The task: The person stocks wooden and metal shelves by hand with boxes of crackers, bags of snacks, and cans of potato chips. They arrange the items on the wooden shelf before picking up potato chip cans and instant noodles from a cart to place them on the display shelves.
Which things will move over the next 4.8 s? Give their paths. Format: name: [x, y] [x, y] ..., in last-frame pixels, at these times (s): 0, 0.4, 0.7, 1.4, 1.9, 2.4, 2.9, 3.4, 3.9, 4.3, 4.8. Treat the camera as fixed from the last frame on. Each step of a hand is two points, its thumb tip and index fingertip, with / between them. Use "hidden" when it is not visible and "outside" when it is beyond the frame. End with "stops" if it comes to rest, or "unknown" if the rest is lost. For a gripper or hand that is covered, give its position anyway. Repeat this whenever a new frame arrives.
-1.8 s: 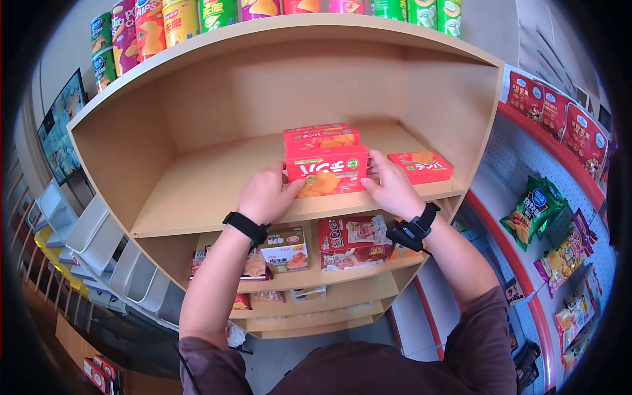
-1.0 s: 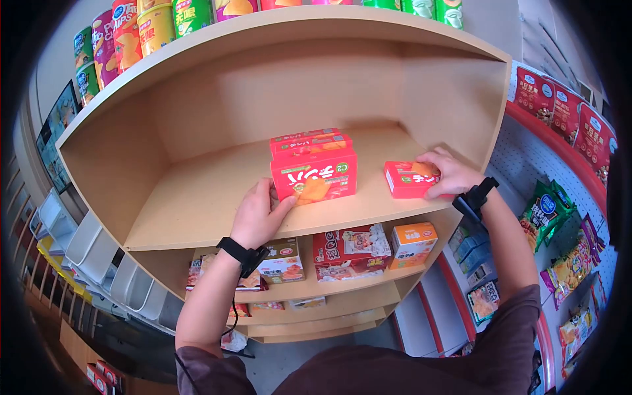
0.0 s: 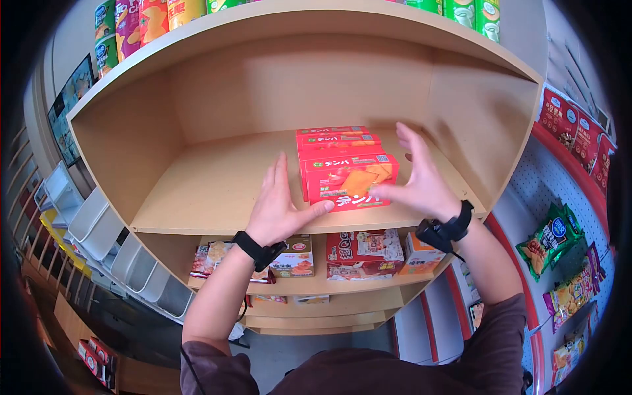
row of red cracker boxes: [338, 143] [325, 144] [328, 145] [315, 149] [341, 148] [345, 146] [346, 145] [343, 145] [341, 146] [335, 148] [323, 148]
left hand: [330, 206]/[279, 156] [337, 207]/[295, 159] [335, 203]/[303, 158] [339, 203]/[305, 169] [337, 204]/[300, 160] [342, 214]/[317, 161] [342, 210]/[318, 172] [342, 204]/[319, 170] [343, 202]/[313, 170] [341, 204]/[313, 172] [340, 203]/[315, 175]
right hand: [373, 191]/[399, 129] [330, 141]/[345, 114] [297, 137]/[317, 117] [296, 155]/[308, 149] [315, 137]/[331, 112] [375, 213]/[383, 150] [367, 194]/[383, 136] [369, 121]/[380, 121] [358, 126]/[355, 145] [337, 145]/[348, 133] [315, 141]/[337, 122]

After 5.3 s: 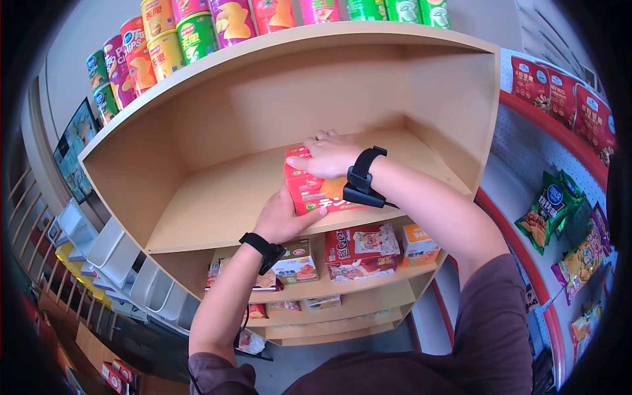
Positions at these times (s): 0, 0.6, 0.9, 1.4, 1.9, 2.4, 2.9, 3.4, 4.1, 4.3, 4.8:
red cracker box: [329, 190] [397, 179] [424, 173] [426, 174] [428, 172] [431, 170] [415, 177] stops
row of red cracker boxes: [300, 155] [370, 149] [396, 146] [397, 145] [401, 145] [407, 145] [417, 142] stops
left hand: [325, 211]/[300, 185] [393, 202]/[359, 175] [420, 196]/[391, 172] [407, 201]/[390, 175] [398, 208]/[385, 177] [347, 220]/[322, 188] [341, 210]/[320, 184] stops
right hand: [289, 163]/[310, 145] [369, 149]/[377, 138] [400, 143]/[406, 135] [401, 142]/[408, 134] [403, 136]/[411, 132] [403, 136]/[409, 134] [444, 176]/[441, 170] [382, 255]/[381, 235] [381, 260]/[381, 248] [390, 255]/[390, 234] [422, 256]/[418, 230]

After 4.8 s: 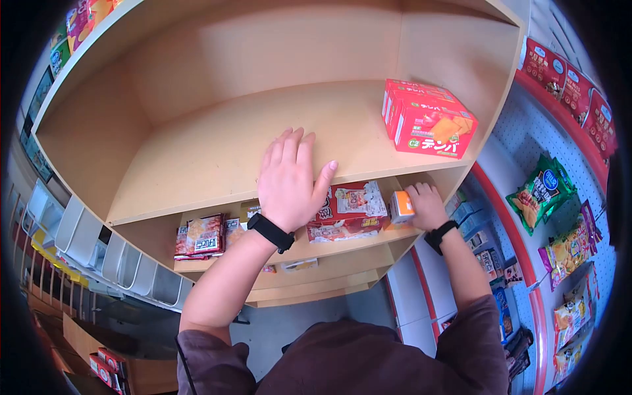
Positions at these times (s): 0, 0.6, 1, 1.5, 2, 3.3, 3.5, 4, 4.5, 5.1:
orange and white snack box: [406, 206] [437, 171] [336, 93] [335, 104] [330, 106] [334, 98] [334, 98] [334, 98] [335, 103] [319, 109]
brown and white snack box: [252, 213] [252, 213] [252, 213] [252, 213] [252, 213] [257, 253] [228, 286] [182, 145] [205, 137] [211, 133]
left hand: [332, 164]/[308, 136] [330, 162]/[312, 137] [328, 167]/[308, 143] [326, 166]/[307, 149] [322, 165]/[304, 149] [248, 325]/[241, 315] [258, 321]/[210, 283] [203, 180]/[178, 145] [213, 171]/[196, 140] [219, 162]/[203, 136]
right hand: [410, 220]/[407, 192] [456, 219]/[472, 121] [362, 115]/[345, 39] [330, 108]/[319, 55] [327, 93]/[324, 42] [280, 259]/[261, 228] [268, 297]/[229, 250] [191, 144]/[182, 84] [329, 115]/[316, 60] [307, 116]/[302, 63]

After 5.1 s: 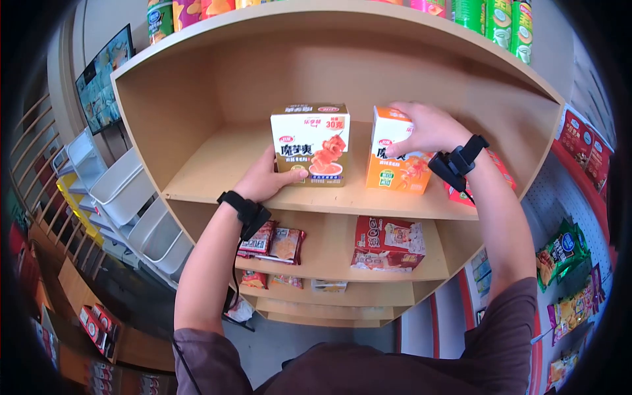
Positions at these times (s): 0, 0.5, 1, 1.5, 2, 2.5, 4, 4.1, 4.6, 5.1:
large red and white snack carton: [388, 244] [388, 244] [388, 244] [353, 262] [187, 236] [213, 161] [217, 146] stops
left hand: [307, 172]/[292, 146] [276, 201]/[268, 192] [365, 269]/[358, 240] [332, 306]/[308, 273] [179, 288]/[144, 277] [186, 174]/[169, 159] [226, 173]/[197, 128] [228, 174]/[198, 130] [316, 177]/[265, 124] [320, 176]/[268, 130]
right hand: [393, 155]/[393, 109] [400, 271]/[407, 259] [400, 270]/[410, 250] [380, 291]/[386, 276] [249, 260]/[245, 244] [252, 188]/[256, 148] [276, 220]/[268, 197] [274, 225]/[266, 202] [421, 163]/[448, 141] [407, 177]/[421, 151]

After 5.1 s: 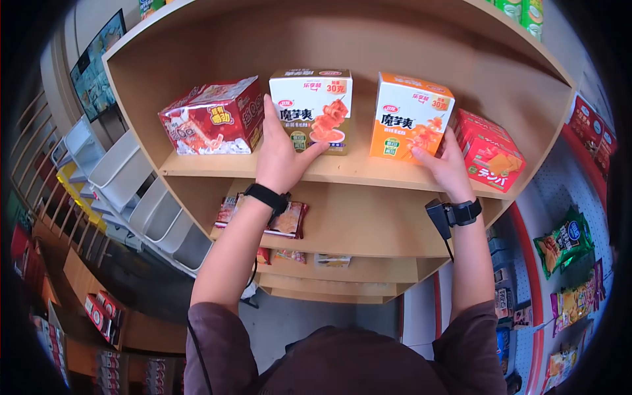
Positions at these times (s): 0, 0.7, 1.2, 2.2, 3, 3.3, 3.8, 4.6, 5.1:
left hand: [322, 144]/[265, 96] [264, 307]/[252, 293] [247, 215]/[230, 200] [327, 327]/[333, 319] [395, 378]/[404, 370] [393, 385]/[397, 376] [337, 346]/[337, 337] [424, 325]/[428, 317] [434, 326]/[438, 316]
right hand: [414, 147]/[428, 122] [434, 187]/[455, 171] [363, 281]/[367, 272] [383, 363]/[388, 361] outside [455, 375]/[456, 374] [487, 313]/[485, 319] [484, 327]/[483, 331] [496, 321]/[491, 325]

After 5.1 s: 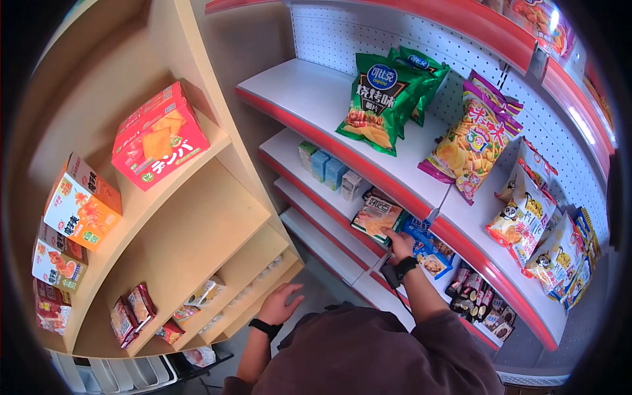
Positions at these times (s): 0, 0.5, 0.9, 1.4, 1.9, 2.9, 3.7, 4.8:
green-edged biscuit pack: [377, 217] [298, 264] [256, 307] [242, 316] [221, 310] [184, 261] stops
green-edged biscuit pack: [391, 199] [391, 199] [384, 200] [387, 198] [392, 185] [218, 239] [217, 222] [215, 227]
left hand: [303, 298]/[300, 285] [295, 276]/[281, 256] [259, 317]/[241, 304] [248, 326]/[229, 316] [222, 320]/[209, 311] [206, 276]/[188, 261] [200, 269]/[184, 256] [178, 353]/[159, 354]
right hand: [383, 228]/[384, 233] [333, 264]/[332, 259] [376, 209]/[377, 190] [381, 216]/[374, 189] [392, 203]/[380, 185] [241, 250]/[210, 225] [231, 241]/[214, 221] [264, 302]/[260, 294]

